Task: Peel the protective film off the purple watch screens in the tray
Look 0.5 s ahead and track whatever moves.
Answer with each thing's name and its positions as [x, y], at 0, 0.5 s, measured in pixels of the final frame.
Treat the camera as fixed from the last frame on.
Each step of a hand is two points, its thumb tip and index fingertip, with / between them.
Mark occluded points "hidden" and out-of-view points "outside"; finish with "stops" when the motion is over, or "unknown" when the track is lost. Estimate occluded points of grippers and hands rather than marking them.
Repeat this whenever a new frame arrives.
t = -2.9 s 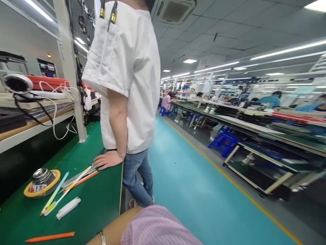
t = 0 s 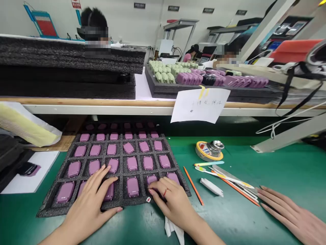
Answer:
white wiping cloth: [174, 229] [177, 214]
right hand: [153, 187]/[150, 190] [172, 224]/[176, 227]

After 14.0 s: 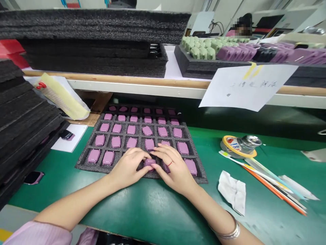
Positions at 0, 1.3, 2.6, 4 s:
left hand: [152, 167]/[151, 160] [155, 148]/[152, 162] [144, 148]/[146, 144] [158, 171]/[152, 149]

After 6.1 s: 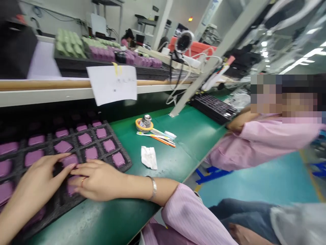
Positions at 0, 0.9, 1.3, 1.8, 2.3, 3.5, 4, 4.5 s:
purple watch case: hidden [58, 186] [62, 177] [52, 174] [48, 185] [42, 203] [43, 197] [31, 184]
right hand: [72, 189]/[68, 181] [53, 214]/[36, 175] [56, 201]/[47, 168] [41, 203]/[30, 162] [42, 208]/[28, 173] [36, 228]/[22, 159] [48, 205]/[18, 164] [61, 166]/[56, 143]

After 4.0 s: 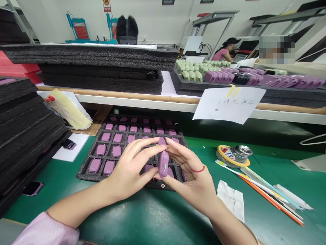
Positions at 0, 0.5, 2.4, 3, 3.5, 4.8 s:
purple watch case: [164, 163] [153, 151] [149, 150] hidden hidden hidden
purple watch case: [133, 151] [133, 151] [133, 151] [146, 151] [154, 166] [160, 168]
left hand: [155, 164]/[165, 146] [157, 160]/[157, 142] [138, 144]/[132, 144] [151, 150]/[154, 146] [160, 165]/[160, 155] [169, 178]/[164, 169]
right hand: [160, 170]/[168, 138] [179, 151]/[169, 133] [161, 153]/[165, 151] [161, 156]/[155, 144] [152, 180]/[150, 151] [158, 173]/[157, 151]

